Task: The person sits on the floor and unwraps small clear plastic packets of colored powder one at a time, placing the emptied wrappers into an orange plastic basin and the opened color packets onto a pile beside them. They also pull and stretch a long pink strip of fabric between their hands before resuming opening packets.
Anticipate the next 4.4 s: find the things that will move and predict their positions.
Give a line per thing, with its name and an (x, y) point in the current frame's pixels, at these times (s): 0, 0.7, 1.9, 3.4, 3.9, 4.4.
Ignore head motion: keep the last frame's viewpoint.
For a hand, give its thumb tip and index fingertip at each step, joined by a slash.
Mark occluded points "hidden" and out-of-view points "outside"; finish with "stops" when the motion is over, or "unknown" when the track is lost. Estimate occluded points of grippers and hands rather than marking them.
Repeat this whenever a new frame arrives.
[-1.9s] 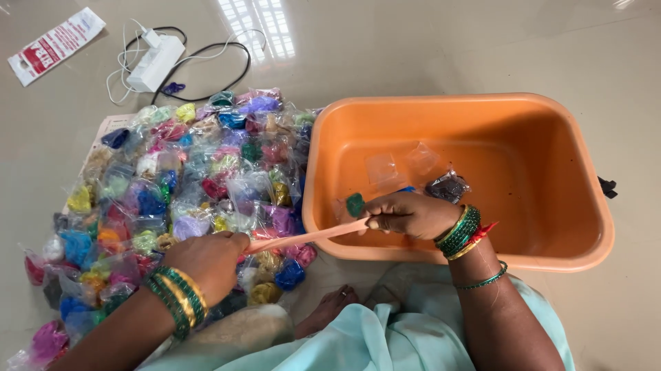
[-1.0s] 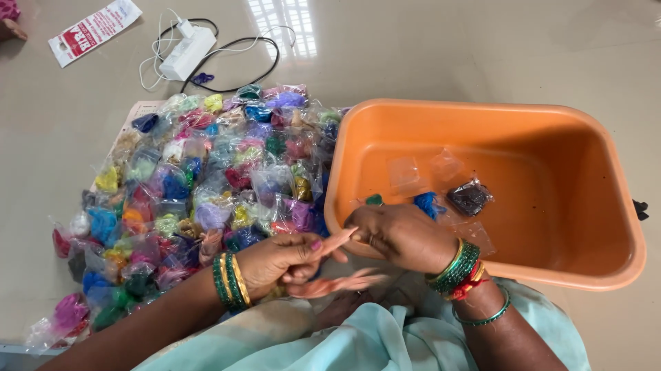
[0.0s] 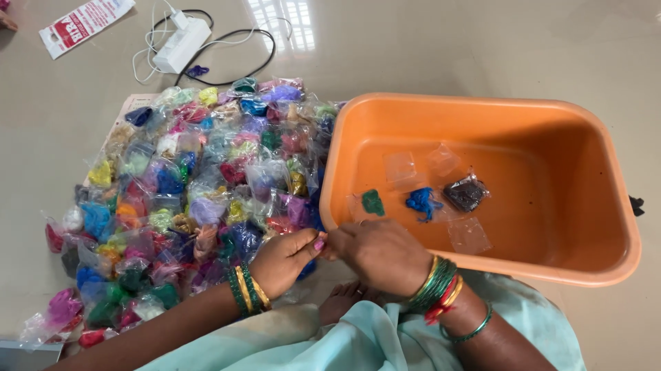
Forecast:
peach-pink thread bundle: (322, 239) (299, 232) (309, 241) (307, 265) (311, 249) (316, 255)
left hand: (321, 242)/(318, 250) (296, 233)/(299, 239) (302, 245)/(313, 245) (312, 260)/(309, 271) (305, 250)/(305, 245) (307, 254)/(321, 249)
right hand: (342, 258)/(332, 245) (346, 217)/(344, 220) (323, 249)/(320, 248) (315, 268)/(304, 251) (319, 252)/(315, 246) (319, 252)/(316, 259)

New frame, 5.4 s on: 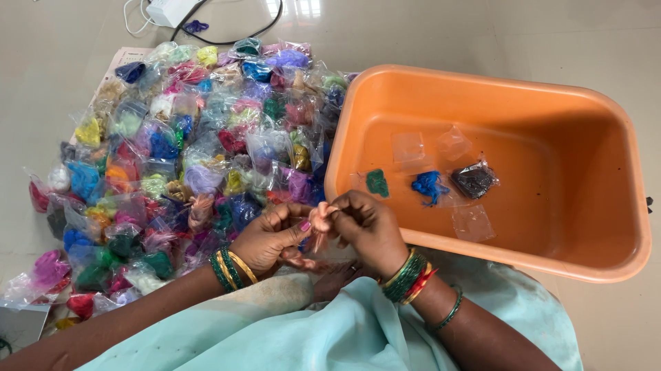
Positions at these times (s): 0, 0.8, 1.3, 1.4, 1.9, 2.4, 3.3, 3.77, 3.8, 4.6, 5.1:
peach-pink thread bundle: (320, 223) (339, 211) (349, 192) (362, 187) (372, 199) (365, 204) (333, 206) (319, 204) (318, 203) (295, 200) (312, 216)
left hand: (304, 224)/(316, 215) (310, 253)/(317, 230) (271, 223)/(273, 213) (253, 216)/(253, 216) (357, 247)/(343, 151) (305, 226)/(309, 213) (318, 208)/(341, 214) (317, 217)/(328, 208) (320, 217)/(330, 207) (305, 215)/(315, 225) (315, 238)/(329, 237)
right hand: (335, 216)/(330, 213) (389, 183)/(380, 180) (447, 168)/(440, 163) (470, 162)/(468, 158) (409, 182)/(404, 186) (444, 177)/(439, 176) (369, 224)/(359, 214) (341, 243)/(327, 215) (345, 240)/(330, 212) (345, 213)/(344, 197) (324, 248)/(318, 237)

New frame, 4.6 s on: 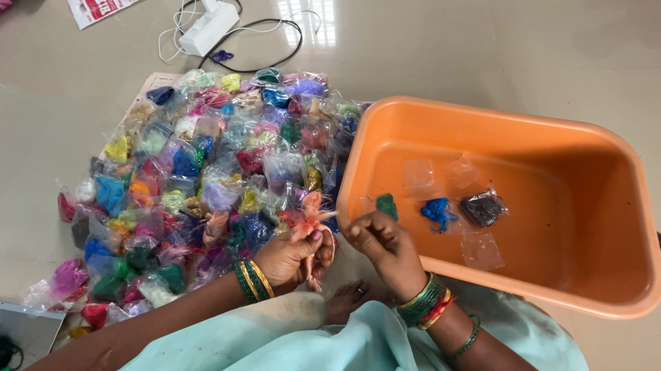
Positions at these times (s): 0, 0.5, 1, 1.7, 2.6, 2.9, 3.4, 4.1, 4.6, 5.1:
peach-pink thread bundle: (309, 220) (325, 236) (323, 231) (334, 242) (333, 240) (344, 241) (349, 235) (342, 224) (404, 174) (354, 207)
left hand: (318, 234)/(327, 244) (327, 257)/(340, 257) (328, 245)/(330, 236) (327, 242)/(326, 236) (325, 238)/(331, 245) (326, 240)/(330, 235) (332, 253)/(337, 244) (305, 195)/(338, 225) (379, 223)/(375, 192) (361, 221)/(362, 210)
right hand: (358, 234)/(357, 218) (337, 268)/(331, 257) (333, 262)/(333, 233) (344, 250)/(340, 235) (342, 250)/(345, 242) (355, 251)/(353, 221) (372, 230)/(372, 224) (339, 246)/(346, 234) (394, 179)/(398, 165) (362, 223)/(346, 200)

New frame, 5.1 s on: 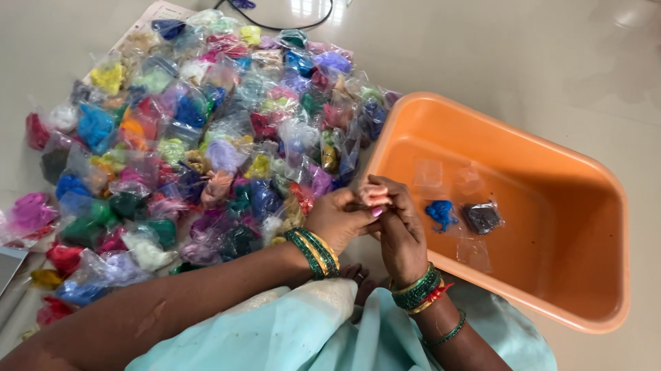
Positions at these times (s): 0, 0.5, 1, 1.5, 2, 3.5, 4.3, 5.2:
peach-pink thread bundle: (373, 194) (429, 183) hidden hidden hidden (381, 242) (378, 237) (367, 228)
small clear plastic pouch: (468, 179) (470, 177) (472, 175) (438, 201) (379, 244) (379, 248) (382, 238) (370, 224)
left hand: (375, 209)/(376, 198) (360, 223)/(360, 209) (356, 235)/(359, 226) (368, 239)/(388, 206) (353, 258)/(358, 257) (358, 239)/(373, 233) (366, 229)/(379, 219) (375, 246)/(372, 199)
right hand: (382, 211)/(372, 185) (437, 194)/(426, 180) (453, 181)/(478, 194) (440, 201)/(448, 205) (384, 255)/(390, 254) (405, 258)/(387, 242) (398, 239)/(387, 226) (381, 248)/(375, 238)

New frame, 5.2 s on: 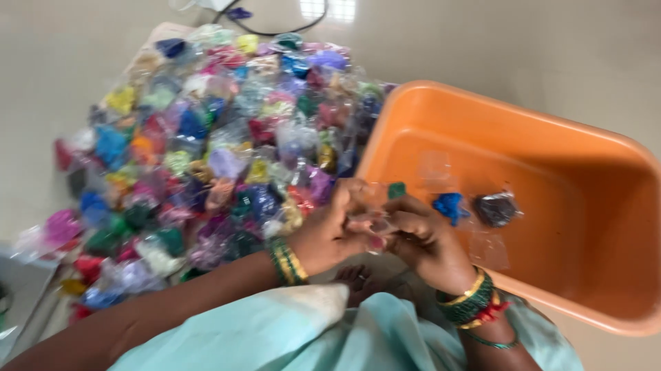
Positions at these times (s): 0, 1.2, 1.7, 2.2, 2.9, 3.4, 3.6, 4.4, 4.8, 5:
peach-pink thread bundle: (366, 223) (190, 226) (215, 226) (221, 224) stops
small clear plastic pouch: (367, 218) (190, 226) (215, 226) (221, 224) stops
small clear plastic pouch: (487, 249) (487, 249) (487, 249) (492, 250) (450, 205) (391, 245) (386, 233) (374, 248) (374, 251) (370, 256)
left hand: (377, 240)/(372, 193) (184, 219)/(177, 219) (204, 220)/(188, 210) (325, 147)/(354, 117) (410, 232)/(404, 202) (385, 235)/(377, 233) (380, 231)/(358, 232) (379, 241)/(374, 224) (373, 274)/(390, 215) (371, 290)/(393, 225)
right hand: (386, 242)/(378, 232) (370, 287)/(346, 278) (378, 284)/(353, 272) (498, 247)/(491, 240) (461, 210)/(463, 189) (410, 247)/(403, 223) (405, 251)/(402, 239) (390, 269)/(378, 255) (398, 276)/(359, 258) (394, 285)/(357, 267)

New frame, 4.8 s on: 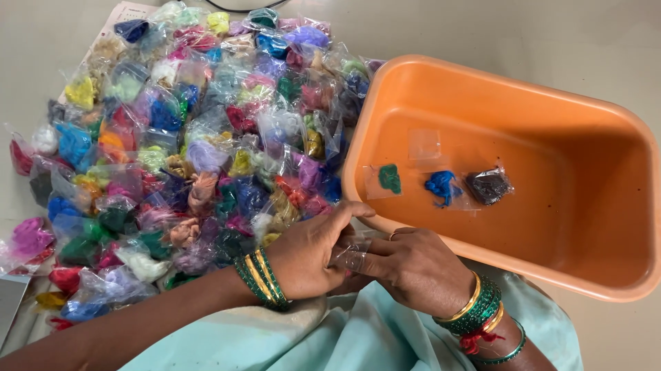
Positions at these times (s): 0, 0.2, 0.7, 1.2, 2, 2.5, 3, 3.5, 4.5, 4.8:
small clear plastic pouch: (351, 254) (348, 260) (345, 244) (342, 246) (334, 213) (346, 208) (344, 211) (361, 230) (360, 224) (359, 224)
blue thread bundle: (441, 185) (441, 185) (441, 185) (422, 192) (384, 206) (372, 206) (393, 179) (374, 232) (349, 226) (346, 224)
left hand: (353, 276)/(368, 212) (352, 292)/(372, 221) (348, 274)/(363, 213) (345, 272)/(360, 216) (351, 224)/(344, 183) (365, 226)/(358, 192) (358, 230)/(350, 180) (369, 252)/(365, 201) (374, 250)/(373, 192) (363, 238)/(368, 214)
right hand: (379, 275)/(337, 261) (376, 286)/(336, 271) (469, 172)/(455, 165) (437, 197)/(433, 189) (405, 196)/(402, 175) (385, 210)/(369, 197) (398, 195)/(392, 174) (417, 241)/(385, 225) (373, 243)/(369, 230) (386, 246)/(366, 229)

